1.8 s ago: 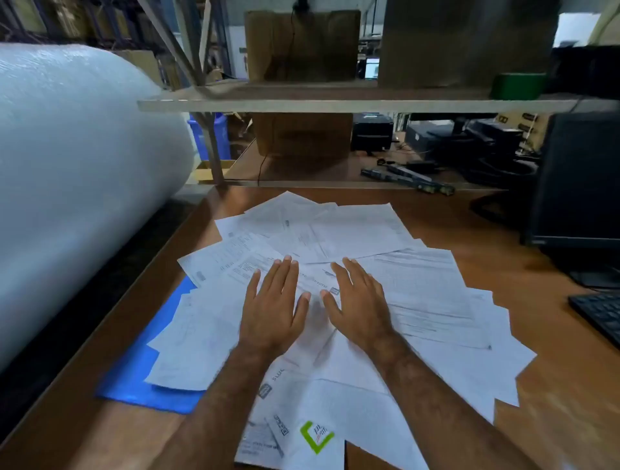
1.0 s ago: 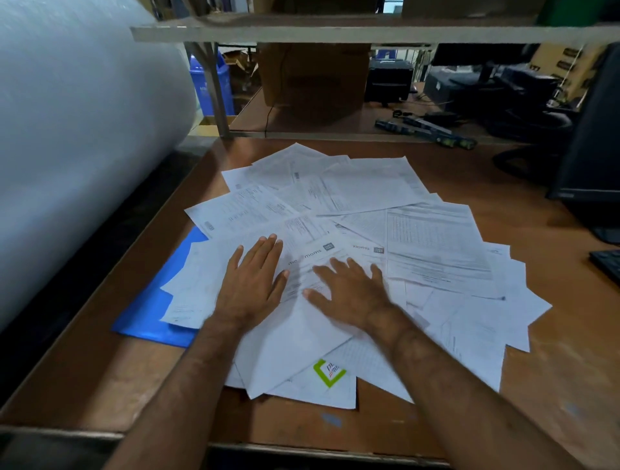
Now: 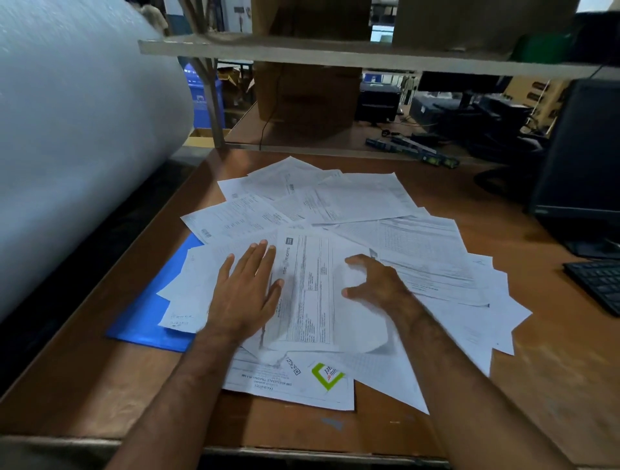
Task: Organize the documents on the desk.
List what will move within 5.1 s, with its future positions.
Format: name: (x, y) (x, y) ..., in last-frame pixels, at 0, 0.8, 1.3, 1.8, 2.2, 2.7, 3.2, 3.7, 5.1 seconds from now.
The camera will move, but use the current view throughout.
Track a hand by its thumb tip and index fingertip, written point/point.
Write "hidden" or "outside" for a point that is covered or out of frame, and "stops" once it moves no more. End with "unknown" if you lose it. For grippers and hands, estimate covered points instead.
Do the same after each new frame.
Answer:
printed form with dark square logo: (325, 291) (379, 252) (381, 247) (358, 254) (333, 258) (310, 262) (325, 268) (314, 265) (283, 244)
invoice sheet with dense table: (417, 254) (417, 254) (417, 254) (417, 254) (417, 254) (425, 273) (419, 291) (421, 266) (354, 244)
left hand: (281, 279)/(269, 250) (329, 260)/(327, 228) (342, 252)/(334, 211) (326, 256)/(318, 203) (297, 260)/(306, 235) (277, 262)/(284, 234) (291, 265)/(299, 238) (283, 263)/(289, 236) (312, 242)/(294, 200)
right hand: (342, 295)/(347, 265) (393, 259)/(404, 216) (409, 262)/(426, 214) (388, 261)/(398, 209) (370, 273)/(389, 223) (397, 284)/(411, 307) (432, 288)/(459, 269) (468, 262)/(452, 255) (374, 251)/(391, 192)

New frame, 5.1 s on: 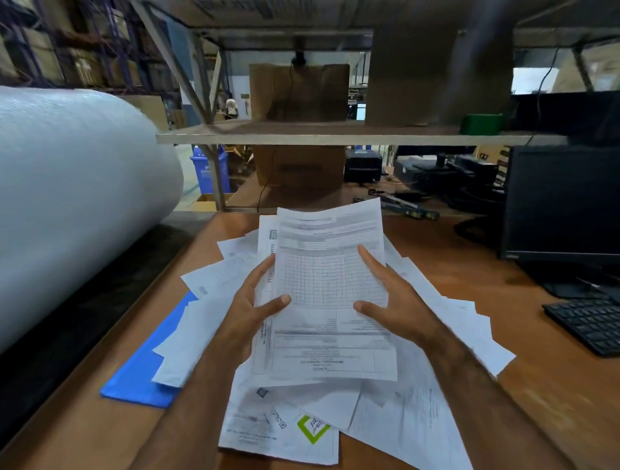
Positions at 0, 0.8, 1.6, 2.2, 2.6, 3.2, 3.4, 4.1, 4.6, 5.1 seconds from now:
printed form with dark square logo: (265, 296) (257, 282) hidden hidden hidden hidden hidden hidden hidden hidden
invoice sheet with dense table: (329, 293) (301, 272) (338, 233) (292, 261) (275, 280) (314, 309) (335, 304) (303, 312) (301, 316) (311, 321)
faint table sheet with round stamp: hidden hidden hidden hidden hidden (436, 325) (436, 325) (412, 339) (404, 341) (404, 346)
left hand: (294, 293)/(278, 257) (279, 275)/(256, 235) (302, 270)/(305, 247) (271, 289)/(274, 259) (260, 292)/(267, 266) (267, 301)/(267, 274) (277, 312)/(285, 284) (255, 325)/(262, 296) (256, 326)/(264, 299) (264, 324)/(273, 297)
right hand: (350, 299)/(360, 246) (339, 297)/(347, 258) (347, 255)/(353, 238) (323, 299)/(316, 275) (327, 289)/(321, 267) (321, 309)/(327, 269) (340, 313)/(346, 279) (383, 346)/(389, 321) (388, 334)/(402, 318) (388, 337)/(410, 318)

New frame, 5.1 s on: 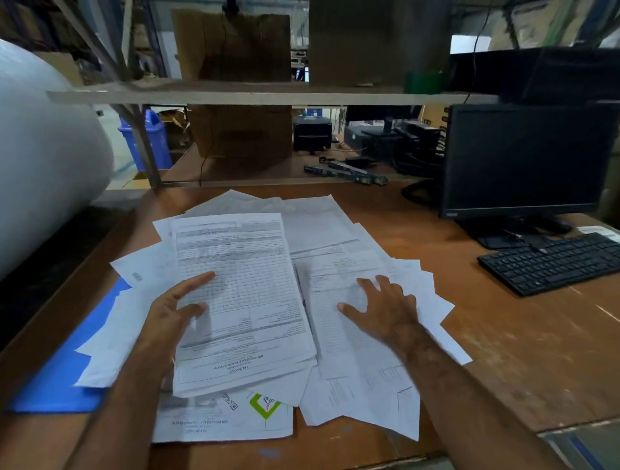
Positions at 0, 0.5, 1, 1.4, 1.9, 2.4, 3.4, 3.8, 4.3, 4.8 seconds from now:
invoice sheet with dense table: (240, 298) (251, 288) (249, 282) (223, 281) (223, 275) (279, 282) (209, 282) (138, 319) hidden hidden
faint table sheet with round stamp: (354, 310) (368, 307) (362, 262) (331, 216) (286, 184) (274, 206) (194, 194) (102, 223) (208, 285) (193, 238)
double-sided invoice with logo: hidden hidden hidden hidden hidden hidden hidden hidden (291, 300) (285, 288)
left hand: (208, 306)/(214, 276) (219, 295)/(226, 265) (216, 291)/(223, 257) (187, 291)/(192, 256) (193, 265)/(200, 231) (225, 190)/(224, 186) (169, 224)/(172, 206) (86, 270)/(84, 234) (189, 282)/(202, 268) (151, 264)/(159, 241)
right hand: (340, 303)/(361, 282) (366, 293)/(380, 268) (363, 274)/(370, 221) (347, 235)/(351, 183) (321, 209)/(330, 167) (283, 226)/(283, 194) (214, 223)/(210, 194) (214, 292)/(230, 265) (291, 310)/(298, 290) (277, 310)/(290, 292)

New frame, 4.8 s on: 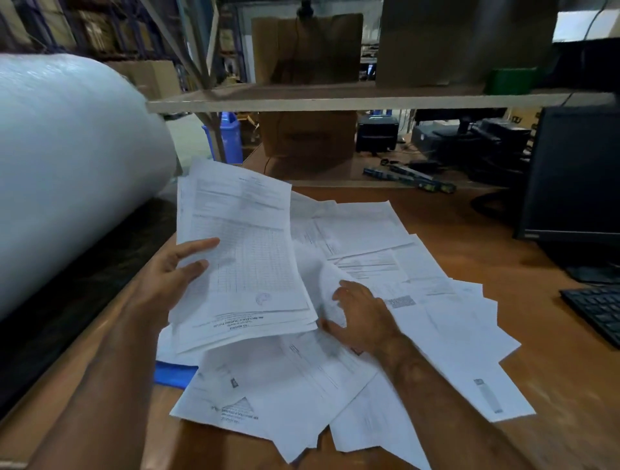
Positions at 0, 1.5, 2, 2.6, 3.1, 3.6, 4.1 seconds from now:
faint table sheet with round stamp: (242, 244) (268, 273) (251, 263) (235, 265) (240, 266) (267, 279) (272, 286)
double-sided invoice with logo: (325, 300) (380, 238) (376, 300) (331, 407) stops
table sheet with purple stamp: hidden hidden hidden (387, 307) (386, 315) (393, 327) (431, 258)
left hand: (208, 261)/(216, 241) (241, 281)/(248, 258) (224, 277)/(229, 251) (202, 282)/(206, 256) (214, 280)/(215, 255) (237, 290)/(239, 263) (246, 291)/(252, 270)
right hand: (316, 319)/(333, 301) (419, 255)/(423, 228) (405, 290)/(383, 266) (321, 317)/(329, 293) (375, 315)/(380, 302) (398, 321)/(419, 291) (443, 238)/(442, 212)

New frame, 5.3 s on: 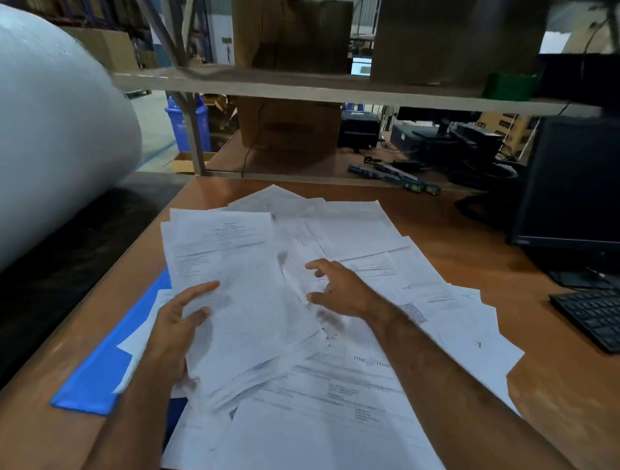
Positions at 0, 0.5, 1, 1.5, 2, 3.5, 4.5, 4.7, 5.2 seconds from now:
table sheet with purple stamp: (237, 296) (238, 294) (261, 289) (280, 301) (299, 298) hidden hidden hidden hidden
creased sheet with faint table: (354, 233) (355, 255) (381, 301) (398, 294) (407, 279) (304, 342) (259, 313) (246, 299) (251, 306)
left hand: (211, 309)/(218, 284) (209, 309)/(216, 286) (229, 298)/(238, 270) (250, 308)/(255, 282) (265, 302)/(271, 271) (241, 282)/(234, 263) (220, 320)/(227, 284) (213, 315)/(217, 281) (216, 318)/(219, 284)
right hand: (308, 295)/(307, 264) (317, 270)/(332, 264) (362, 284)/(382, 265) (399, 290)/(396, 270) (398, 279)/(401, 217) (331, 328)/(327, 286) (316, 291)/(319, 264) (332, 268)/(340, 264) (347, 261)/(345, 245)

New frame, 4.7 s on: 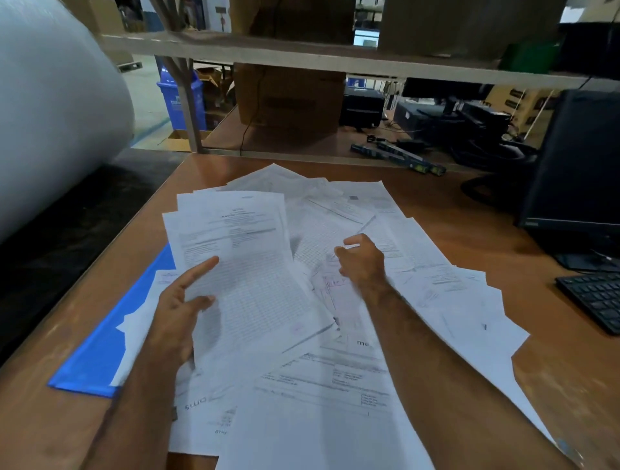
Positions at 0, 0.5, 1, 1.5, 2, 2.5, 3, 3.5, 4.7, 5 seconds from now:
double-sided invoice with logo: (320, 407) (320, 407) (320, 407) (320, 407) (320, 407) (320, 407) (320, 407) (384, 358) (417, 291) (456, 267)
creased sheet with faint table: (250, 281) (253, 292) (244, 293) (235, 281) hidden hidden hidden hidden hidden hidden
folded sheet with grid table: (334, 233) (337, 218) (357, 244) (306, 289) (260, 287) (251, 301) (253, 296) (253, 301) (258, 299) (258, 299)
left hand: (215, 296)/(218, 262) (217, 300)/(221, 265) (218, 297)/(221, 264) (219, 302)/(223, 263) (206, 265)/(204, 243) (225, 293)/(225, 258) (217, 290)/(219, 261) stops
right hand: (337, 249)/(345, 246) (352, 242)/(350, 226) (389, 275)/(384, 248) (335, 282)/(336, 247) (300, 290)/(300, 245) (274, 290)/(281, 240) (315, 293)/(313, 257) (370, 318)/(381, 295) (441, 221)/(428, 236) (418, 219)/(390, 217)

